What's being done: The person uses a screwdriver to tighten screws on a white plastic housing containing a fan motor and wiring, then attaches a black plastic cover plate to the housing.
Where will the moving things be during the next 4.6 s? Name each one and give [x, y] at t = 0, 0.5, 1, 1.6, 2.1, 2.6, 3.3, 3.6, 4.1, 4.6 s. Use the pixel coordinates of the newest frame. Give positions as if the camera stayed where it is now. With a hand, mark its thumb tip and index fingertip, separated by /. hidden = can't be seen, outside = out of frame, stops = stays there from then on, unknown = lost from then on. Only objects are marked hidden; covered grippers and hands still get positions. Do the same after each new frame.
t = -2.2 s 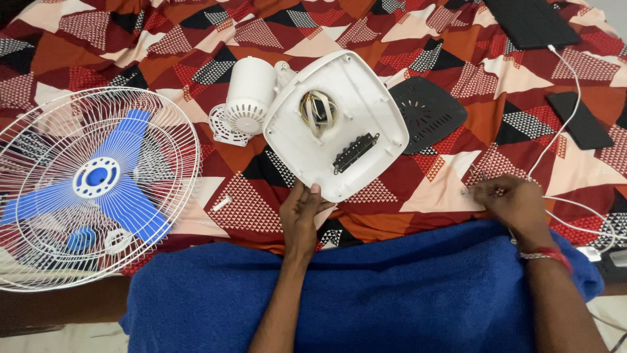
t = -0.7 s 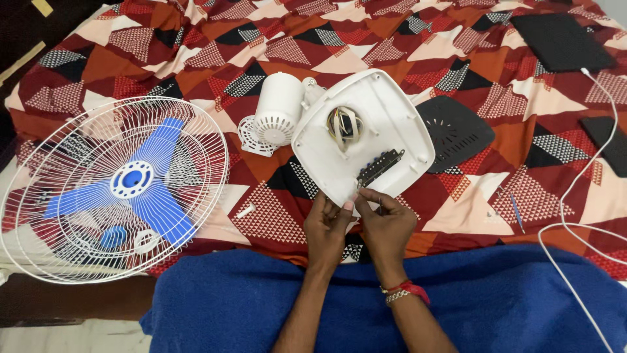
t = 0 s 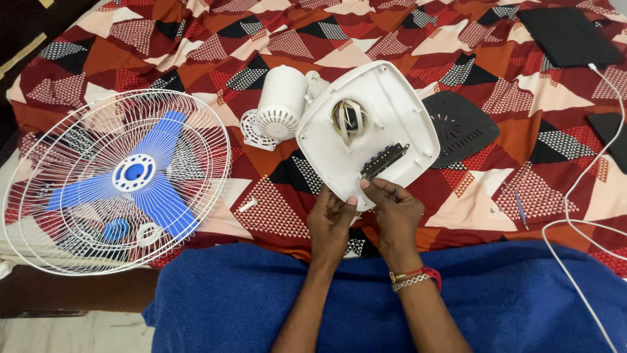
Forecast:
small blue screwdriver: hidden [391, 192] [385, 196] [375, 201] [375, 199] [370, 197] [368, 198] [370, 194] [377, 199] [380, 195]
left hand: [355, 197]/[343, 173] [353, 186]/[329, 172] [359, 186]/[331, 168] [355, 186]/[334, 172] [357, 185]/[334, 171] [357, 185]/[333, 170] [360, 187]/[334, 170] [360, 187]/[338, 175] [362, 193]/[340, 175] [359, 199]/[343, 180]
right hand: [366, 184]/[372, 180] [363, 189]/[365, 189] [388, 186]/[381, 180] [374, 202]/[379, 193] [372, 205]/[379, 195] [372, 206]/[376, 198] [366, 209]/[369, 198] [375, 200]/[369, 196] [369, 195]/[378, 195] [372, 187]/[376, 196]

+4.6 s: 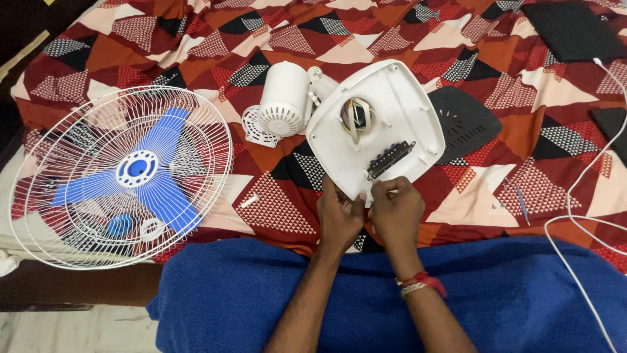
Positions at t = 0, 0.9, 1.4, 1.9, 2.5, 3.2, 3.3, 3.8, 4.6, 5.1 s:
right hand: [377, 182]/[380, 192] [378, 186]/[378, 194] [381, 183]/[379, 193] [379, 184]/[389, 191] [374, 195]/[387, 207] [372, 193]/[382, 203] [371, 196]/[379, 202] [382, 186]/[385, 196] [380, 184]/[382, 196] [370, 189]/[379, 196]

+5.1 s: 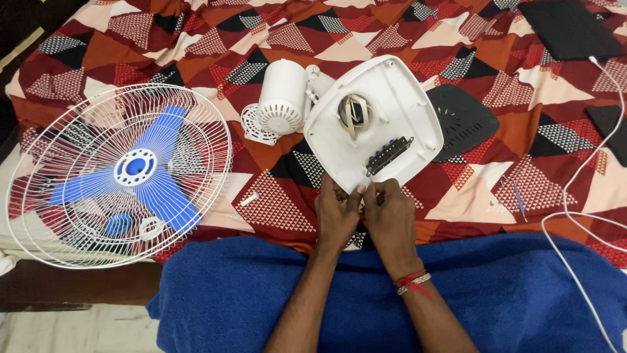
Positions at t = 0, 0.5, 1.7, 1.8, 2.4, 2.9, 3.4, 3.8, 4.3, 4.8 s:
white fan housing with motor: [373, 125] [375, 128] [374, 126] [372, 126] [372, 126] [371, 126] [369, 127] [369, 128] [364, 137] [350, 136]
small blue screwdriver: [377, 192] [375, 187] [372, 186] [372, 187] [370, 185] [371, 186] [369, 184] [371, 185] [407, 188] [468, 187]
left hand: [362, 185]/[346, 170] [363, 187]/[346, 175] [363, 184]/[345, 172] [361, 184]/[344, 174] [359, 186]/[344, 171] [358, 186]/[343, 175] [356, 187]/[341, 174] [356, 188]/[341, 174] [363, 185]/[334, 167] [343, 178]/[316, 160]
right hand: [367, 185]/[376, 192] [377, 180]/[382, 192] [368, 186]/[374, 195] [365, 187]/[372, 197] [367, 181]/[370, 194] [367, 184]/[375, 195] [371, 181]/[369, 190] [375, 181]/[380, 192] [393, 181]/[396, 189] [463, 183]/[462, 179]

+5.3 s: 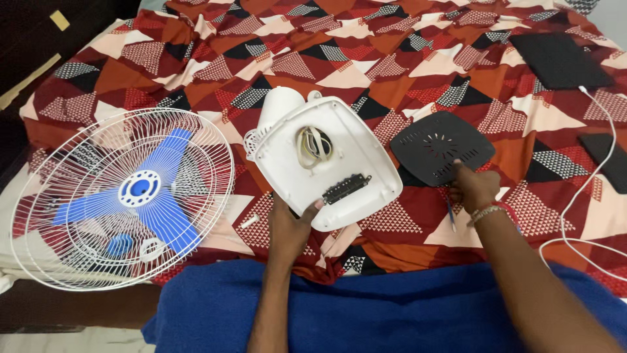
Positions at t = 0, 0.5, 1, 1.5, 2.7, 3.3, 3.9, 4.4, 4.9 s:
white fan housing with motor: [326, 164] [332, 157] [331, 157] [306, 149] [323, 151] [335, 160] [331, 161] [328, 163] [330, 156]
black vented cover plate: [442, 148] [463, 127] [566, 110] [356, 180] [327, 168] [333, 184] [344, 175] [340, 170] [332, 178]
left hand: [321, 202]/[295, 183] [321, 208]/[284, 178] [324, 217]/[292, 180] [276, 219]/[298, 189] [309, 208]/[287, 187] [312, 213]/[287, 189] [288, 212]/[304, 202] [291, 228]/[284, 188] [303, 208]/[293, 198]
right hand: [454, 161]/[459, 176] [472, 155]/[483, 156] [574, 164]/[577, 145] [423, 166]/[424, 152] [396, 163]/[406, 155] [345, 143]/[363, 99] [393, 128]/[391, 121] [393, 198]/[384, 187] [377, 213]/[382, 213]

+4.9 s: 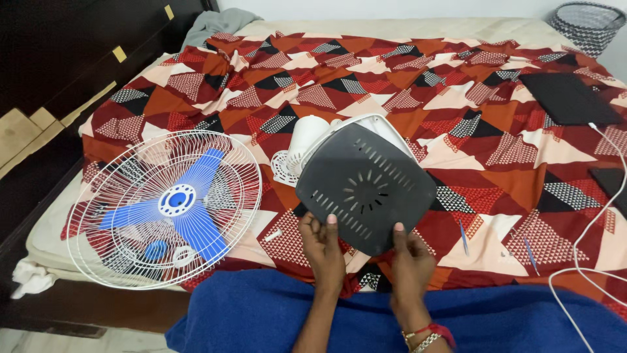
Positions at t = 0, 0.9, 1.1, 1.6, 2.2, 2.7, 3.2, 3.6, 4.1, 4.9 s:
white fan housing with motor: [358, 172] [363, 171] [359, 174] [360, 178] [361, 178] [375, 173] [387, 168] [414, 189] [368, 182] [361, 180]
black vented cover plate: [365, 187] [364, 185] [364, 185] [367, 184] [367, 184] [378, 176] [389, 169] [417, 190] [368, 183] [361, 181]
left hand: [331, 217]/[322, 208] [326, 208]/[319, 201] [329, 205]/[319, 195] [336, 204]/[315, 191] [328, 203]/[317, 196] [363, 205]/[331, 182] [361, 198]/[342, 178] [367, 219]/[359, 206] [356, 227]/[355, 219] [357, 227]/[355, 221]
right hand: [399, 226]/[402, 227] [412, 173]/[420, 162] [414, 174]/[421, 164] [419, 172]/[426, 165] [419, 171]/[424, 158] [434, 172]/[409, 178] [453, 180]/[427, 181] [457, 224]/[442, 210] [448, 211]/[437, 196] [513, 252]/[510, 241]

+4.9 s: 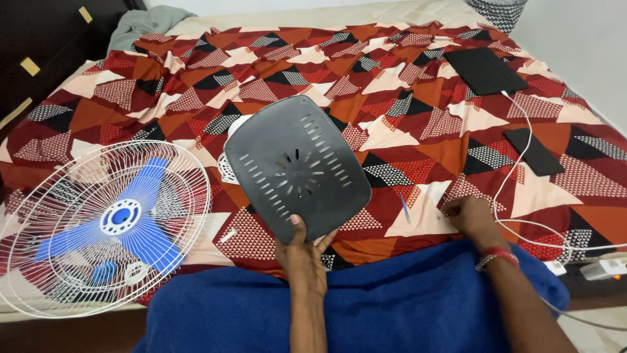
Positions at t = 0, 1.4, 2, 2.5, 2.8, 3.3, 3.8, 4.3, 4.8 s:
white fan housing with motor: [297, 169] [323, 158] [329, 149] [327, 143] [320, 140] [302, 149] [307, 150] [313, 150] [321, 150]
black vented cover plate: [297, 170] [323, 158] [330, 150] [327, 144] [320, 140] [303, 149] [307, 151] [313, 150] [322, 151]
small metal screw: hidden [355, 193] [368, 192] [380, 199] [372, 201] [372, 193] [370, 192] [371, 193] hidden
left hand: [296, 213]/[298, 208] [323, 203]/[299, 195] [352, 199]/[331, 190] [348, 198]/[330, 190] [345, 200]/[332, 189] [343, 203]/[336, 194] [350, 204]/[341, 195] [354, 205]/[344, 196] [357, 206]/[348, 199]
right hand: [450, 217]/[447, 208] [359, 199]/[361, 190] [375, 201]/[376, 190] [386, 207]/[386, 196] [378, 207]/[378, 198] [380, 201]/[380, 191] [379, 195]/[399, 189] [381, 194]/[406, 188] [380, 197]/[385, 181]

